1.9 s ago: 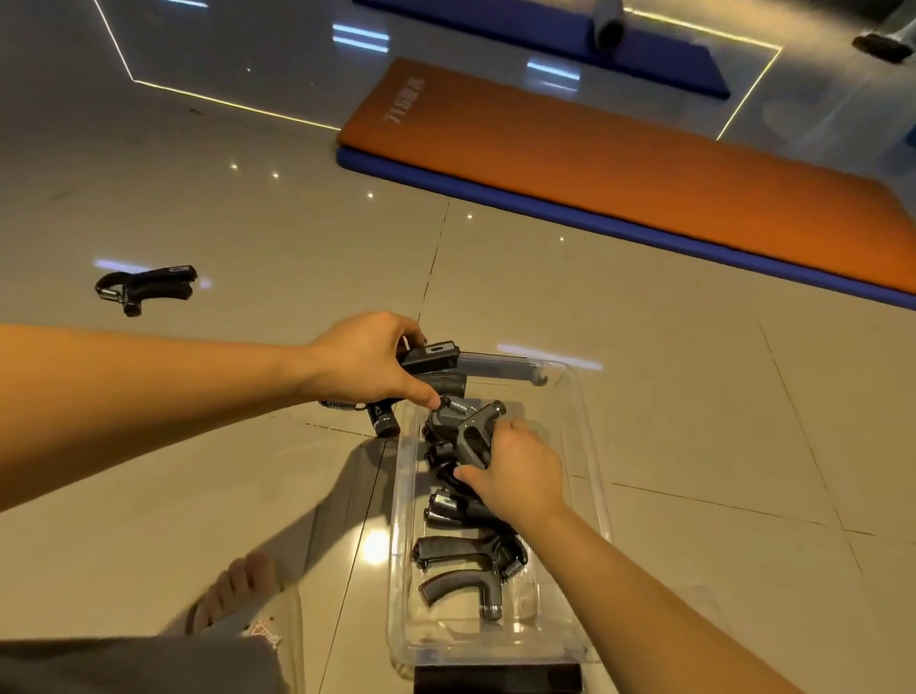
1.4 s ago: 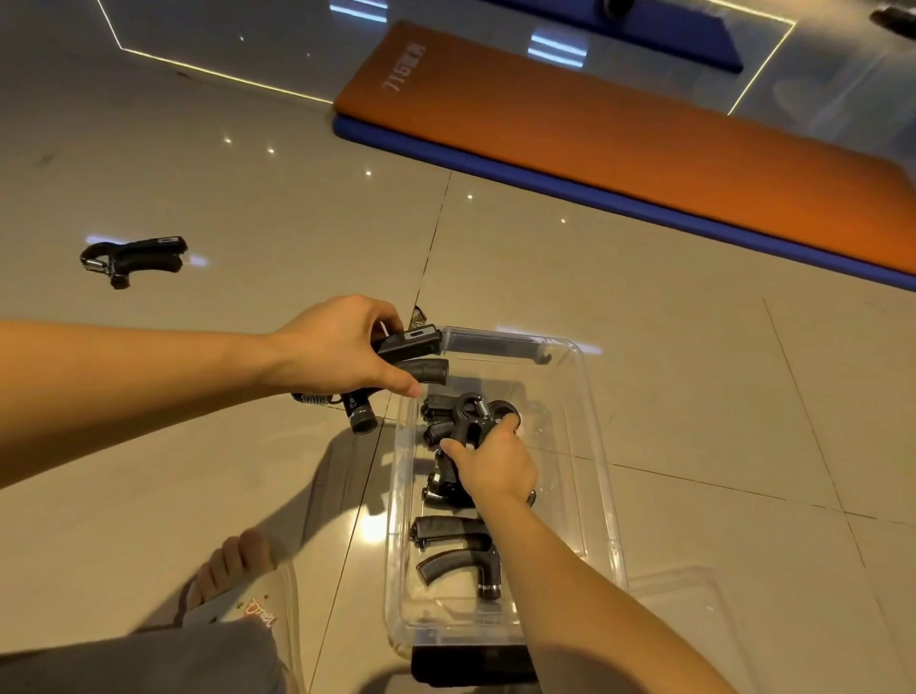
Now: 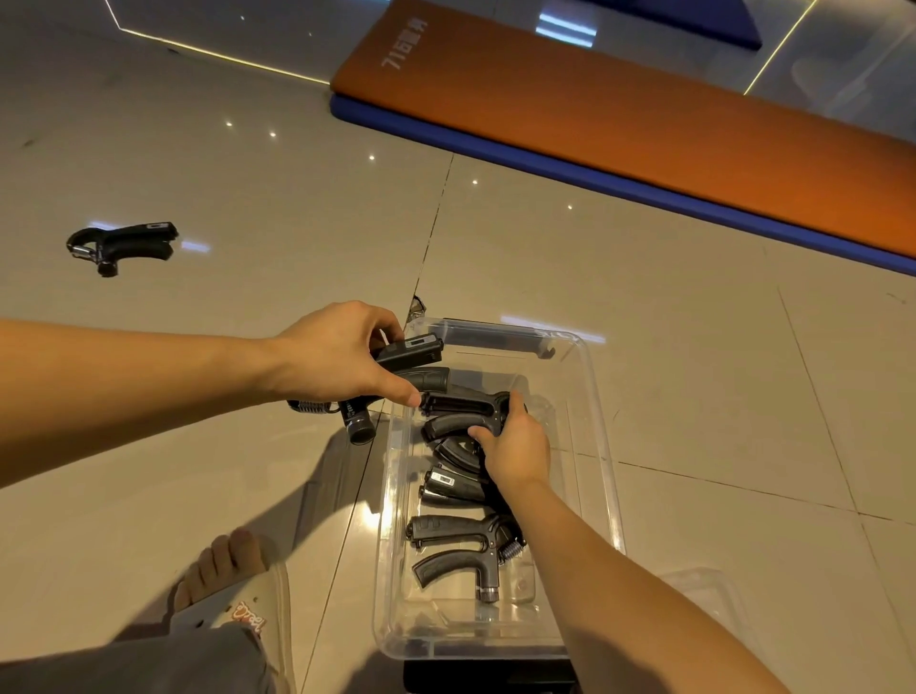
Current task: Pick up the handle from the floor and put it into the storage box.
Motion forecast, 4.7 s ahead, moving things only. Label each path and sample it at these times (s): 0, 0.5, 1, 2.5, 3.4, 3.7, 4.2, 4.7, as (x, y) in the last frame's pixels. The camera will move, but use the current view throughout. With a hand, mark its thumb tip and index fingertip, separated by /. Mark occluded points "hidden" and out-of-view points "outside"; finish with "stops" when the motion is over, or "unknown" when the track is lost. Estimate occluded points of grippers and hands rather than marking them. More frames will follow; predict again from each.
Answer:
black hand grip strengthener: (372, 381) (373, 382) (378, 390) (468, 369) (498, 365) (490, 393) (477, 459) (470, 467)
left hand: (423, 394)/(407, 348) (425, 396)/(409, 350) (429, 411)/(420, 358) (439, 338)/(447, 334) (463, 408)/(464, 328) (462, 431)/(463, 366) (428, 493)/(435, 368) (413, 505)/(428, 360)
right hand: (476, 425)/(511, 391) (475, 424)/(508, 406) (495, 375)/(507, 387) (519, 360)/(512, 370) (554, 379)/(540, 388) (496, 436)/(517, 350) (506, 491)/(521, 457) (500, 499)/(511, 466)

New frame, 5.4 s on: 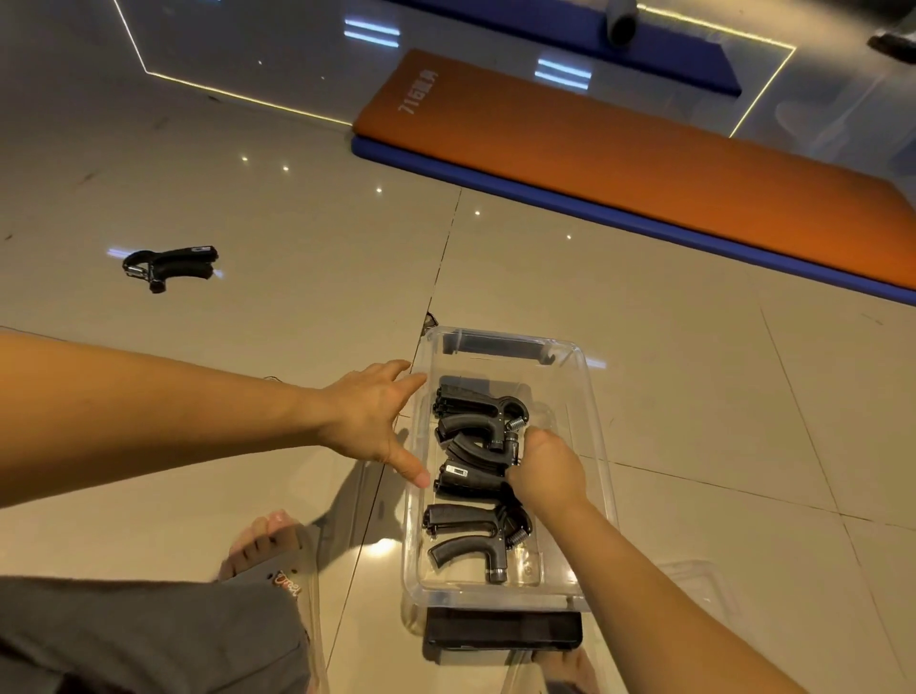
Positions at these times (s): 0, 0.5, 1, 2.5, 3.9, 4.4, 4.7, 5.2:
black hand grip strengthener: hidden hidden hidden outside hidden (59, 679) (303, 455) (383, 393)
black hand grip strengthener: hidden hidden hidden outside hidden outside (568, 465) (530, 405)
left hand: (429, 481)/(428, 368) (104, 385)/(74, 363) unknown
right hand: (517, 466)/(523, 448) (297, 396)/(320, 374) outside outside outside (487, 547)/(458, 437) (555, 467)/(540, 386) (513, 449)/(533, 404)

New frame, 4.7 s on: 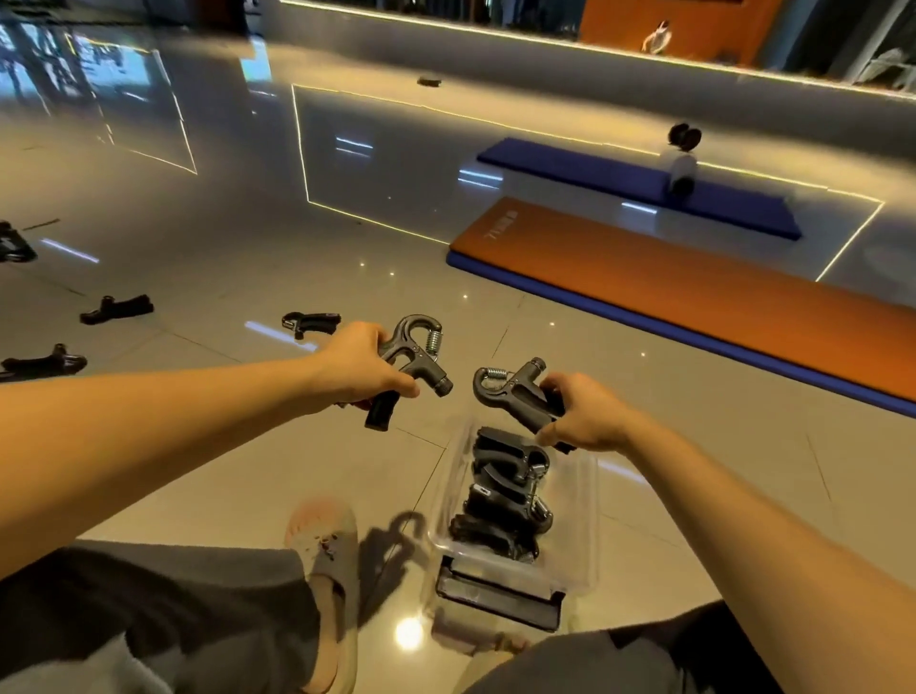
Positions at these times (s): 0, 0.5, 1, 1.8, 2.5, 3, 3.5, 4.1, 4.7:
black hand grip strengthener: (402, 365) (436, 386) (489, 431) (508, 543) (505, 547) (505, 544) (498, 540) stops
black hand grip strengthener: (521, 398) (527, 410) (568, 402) (583, 417) (583, 417) (585, 415) (559, 376) (544, 391) (561, 400)
left hand: (420, 386)/(399, 363) (442, 408)/(434, 381) (480, 443)/(487, 428) (509, 558)/(515, 523) (507, 556)/(508, 521) (523, 525)/(520, 506) (542, 369)/(538, 361) (554, 368)/(566, 366) (556, 421)/(558, 385)
right hand: (536, 442)/(535, 396) (521, 453)/(541, 429) (561, 442)/(582, 423) (572, 448)/(593, 435) (571, 445)/(593, 431) (571, 445)/(593, 434) (544, 411)/(570, 390) (587, 369)/(583, 373) (604, 403)/(600, 408)

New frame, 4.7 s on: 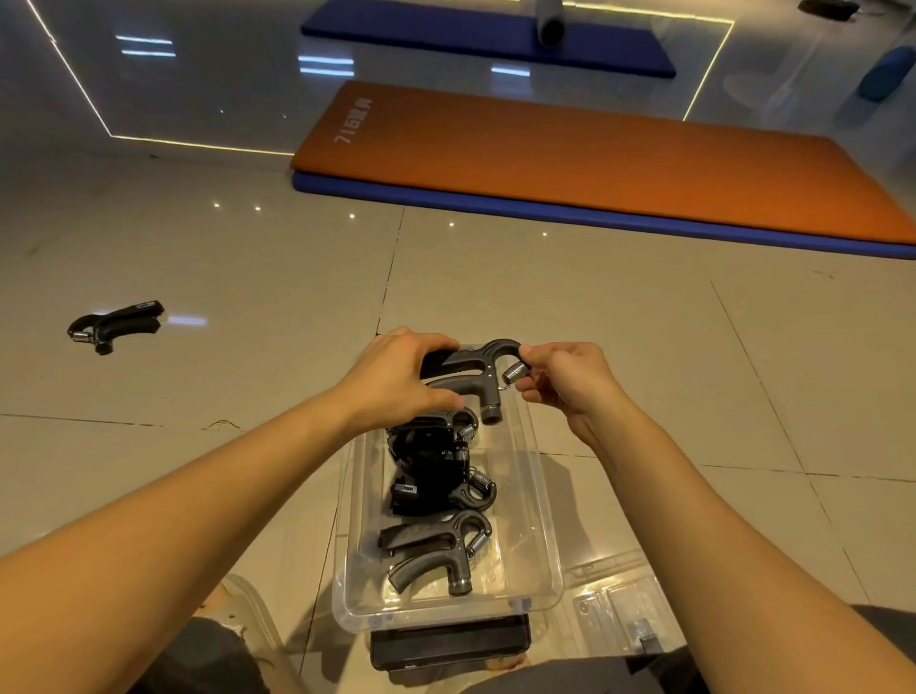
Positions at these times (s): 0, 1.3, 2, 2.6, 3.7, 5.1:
black hand grip strengthener: (467, 375) (437, 422) (426, 427) stops
black hand grip strengthener: (116, 325) (116, 325) (116, 325) (116, 325) (108, 332) (7, 322)
left hand: (467, 400)/(459, 344) (422, 428)/(423, 397) (352, 356)/(347, 331) outside outside outside
right hand: (522, 353)/(519, 361) (519, 412)/(524, 377) (421, 353)/(432, 316) (6, 378)/(20, 343) (113, 337)/(111, 320) outside/(21, 317)

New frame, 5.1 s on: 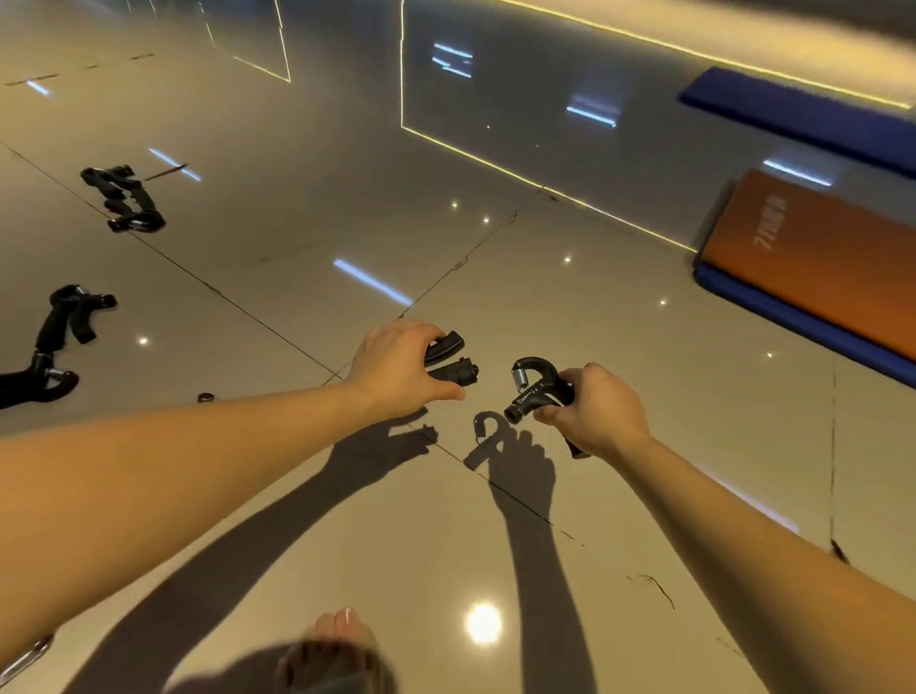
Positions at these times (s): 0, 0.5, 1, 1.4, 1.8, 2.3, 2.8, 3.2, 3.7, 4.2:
black hand grip strengthener: (415, 366) outside hidden hidden outside outside outside outside outside outside
black hand grip strengthener: (545, 396) outside outside outside outside outside outside outside outside outside
left hand: (471, 390)/(446, 339) (896, 635)/(817, 476) outside outside outside outside outside outside outside outside
right hand: (535, 405)/(552, 393) outside outside outside outside outside outside outside outside outside

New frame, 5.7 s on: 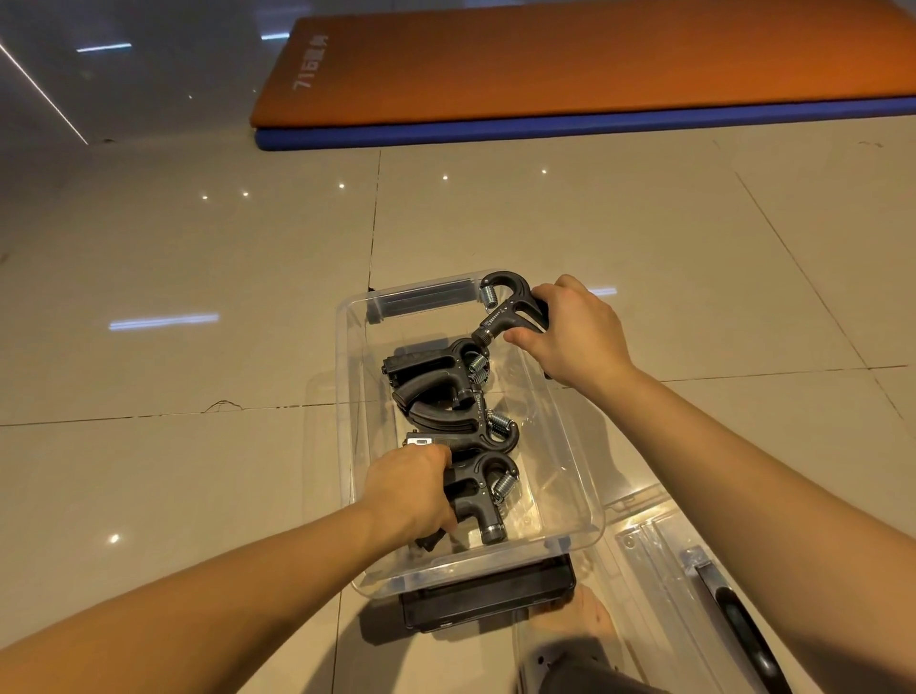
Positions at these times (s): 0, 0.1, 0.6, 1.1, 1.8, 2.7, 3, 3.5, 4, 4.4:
black hand grip strengthener: (515, 310) (516, 310) (516, 311) (498, 309) (450, 378) (467, 420) (470, 419) (469, 419) (454, 436) (454, 436)
left hand: (457, 518)/(447, 467) (462, 515)/(447, 467) (472, 517)/(451, 473) (450, 334)/(447, 321) (435, 330)/(450, 312) (464, 446)/(466, 388) (471, 441)/(468, 385) (466, 443)/(454, 392) (379, 402)/(362, 351) outside
right hand: (501, 326)/(527, 304) (502, 326)/(527, 304) (502, 325)/(528, 302) (485, 326)/(514, 300) (486, 306)/(485, 318) (528, 353)/(525, 310) (529, 356)/(524, 317) (528, 355)/(524, 318) (446, 342)/(463, 295) outside

